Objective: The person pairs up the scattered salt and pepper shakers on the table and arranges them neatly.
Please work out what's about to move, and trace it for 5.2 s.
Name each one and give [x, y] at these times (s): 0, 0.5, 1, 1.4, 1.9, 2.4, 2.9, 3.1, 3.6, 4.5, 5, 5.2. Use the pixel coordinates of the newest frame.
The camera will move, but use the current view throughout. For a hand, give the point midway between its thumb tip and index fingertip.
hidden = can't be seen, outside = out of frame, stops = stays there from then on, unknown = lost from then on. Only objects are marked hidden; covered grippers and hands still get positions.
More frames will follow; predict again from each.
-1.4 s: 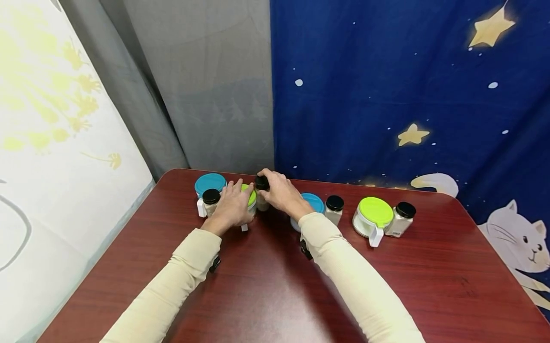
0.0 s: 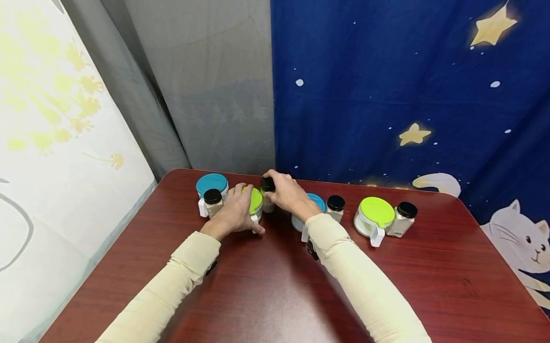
round shaker with black lid: [268, 194] [270, 195] [270, 195] [271, 195] [271, 192] [272, 195] [273, 198] [273, 197] [275, 201] [274, 208] stops
left hand: [253, 207] [247, 204] [243, 207] [244, 207] [245, 204] [245, 204] [245, 204] [246, 203] [246, 206] [245, 215] stops
right hand: [258, 185] [260, 186] [260, 186] [261, 186] [260, 182] [261, 184] [262, 187] [263, 186] [264, 188] [264, 198] stops

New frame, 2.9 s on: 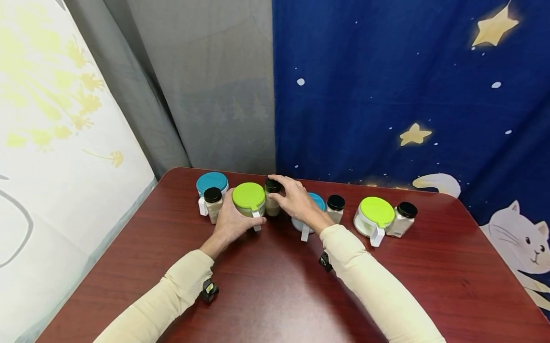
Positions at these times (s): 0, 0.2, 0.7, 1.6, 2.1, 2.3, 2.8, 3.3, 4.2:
green-lidded seasoning pot with white handle: [250, 202] [250, 201] [250, 204] [248, 212] [248, 213] [248, 214] [248, 216] [249, 221] [252, 226]
round shaker with black lid: [273, 197] [273, 196] [275, 200] [274, 207] [274, 208] [274, 210] [274, 213] [276, 219] [280, 224]
left hand: [246, 203] [246, 202] [247, 205] [245, 214] [244, 214] [244, 215] [244, 218] [245, 224] [248, 228]
right hand: [263, 186] [263, 185] [265, 188] [264, 197] [264, 198] [264, 199] [265, 202] [266, 208] [270, 214]

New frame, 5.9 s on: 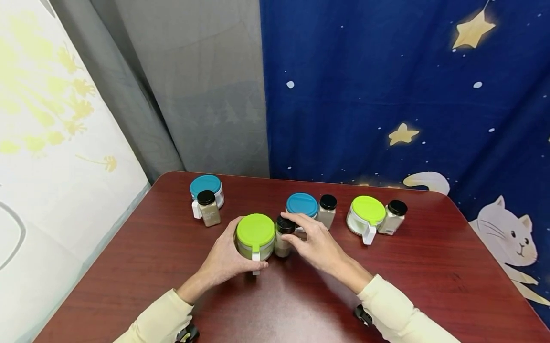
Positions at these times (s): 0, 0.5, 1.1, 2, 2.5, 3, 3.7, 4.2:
green-lidded seasoning pot with white handle: [256, 237] [260, 240] [264, 238] [272, 242] [273, 243] [274, 245] [278, 246] [279, 247]
round shaker with black lid: [284, 236] [289, 239] [293, 239] [301, 243] [302, 244] [303, 246] [308, 246] [308, 248]
left hand: [252, 240] [255, 243] [260, 241] [268, 245] [269, 246] [270, 248] [274, 249] [275, 249]
right hand: [275, 226] [280, 230] [284, 230] [294, 234] [294, 236] [296, 237] [299, 237] [301, 238]

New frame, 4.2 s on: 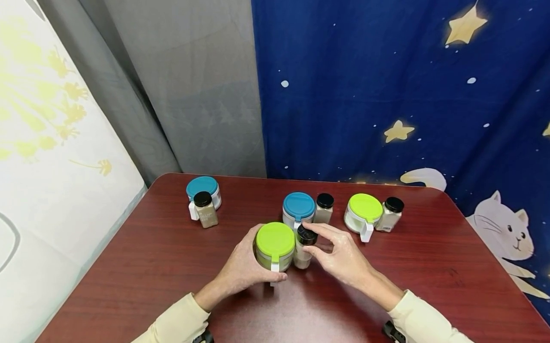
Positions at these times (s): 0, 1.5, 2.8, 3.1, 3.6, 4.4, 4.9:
green-lidded seasoning pot with white handle: [276, 247] hidden [292, 254] [293, 254] [297, 255] [304, 257] [311, 258]
round shaker with black lid: [305, 247] [314, 251] [323, 254] [323, 255] [327, 256] [335, 258] [342, 258]
right hand: [298, 237] [309, 241] [317, 247] [318, 248] [322, 248] [330, 251] [338, 252]

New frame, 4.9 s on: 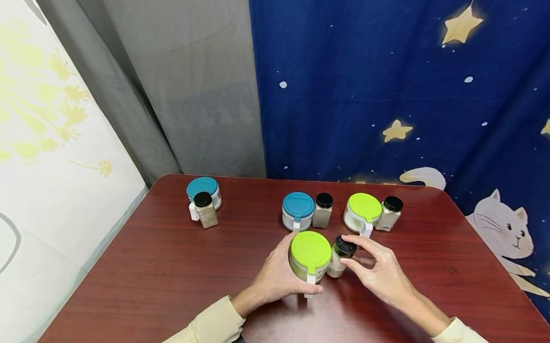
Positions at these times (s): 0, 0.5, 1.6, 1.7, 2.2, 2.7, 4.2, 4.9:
green-lidded seasoning pot with white handle: [310, 257] [315, 260] [328, 262] [329, 263] [335, 267] [342, 265] [369, 262] [382, 264]
round shaker with black lid: [341, 256] [347, 260] [360, 262] [361, 263] [367, 265] [375, 262] [401, 260] [413, 260]
left hand: [308, 258] [314, 261] [328, 264] [328, 265] [334, 268] [341, 264] [368, 263] [380, 264]
right hand: [337, 250] [342, 253] [357, 257] [358, 257] [364, 260] [373, 257] [401, 256] [411, 255]

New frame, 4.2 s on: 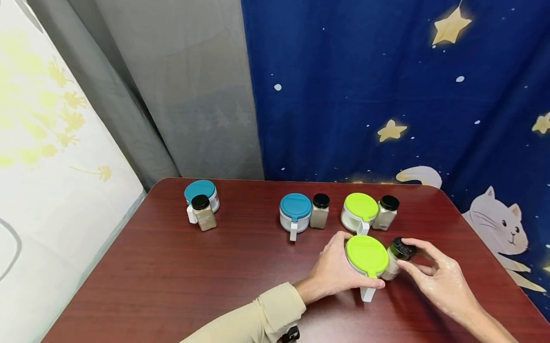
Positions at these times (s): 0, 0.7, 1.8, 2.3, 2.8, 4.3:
green-lidded seasoning pot with white handle: [365, 261] [378, 263] [374, 260] stops
round shaker with black lid: [397, 258] [409, 257] stops
left hand: [365, 262] [377, 262] [356, 253] [312, 247] [294, 253] [277, 254]
right hand: [397, 255] [407, 253] [419, 242] [387, 262] [362, 269] [333, 271]

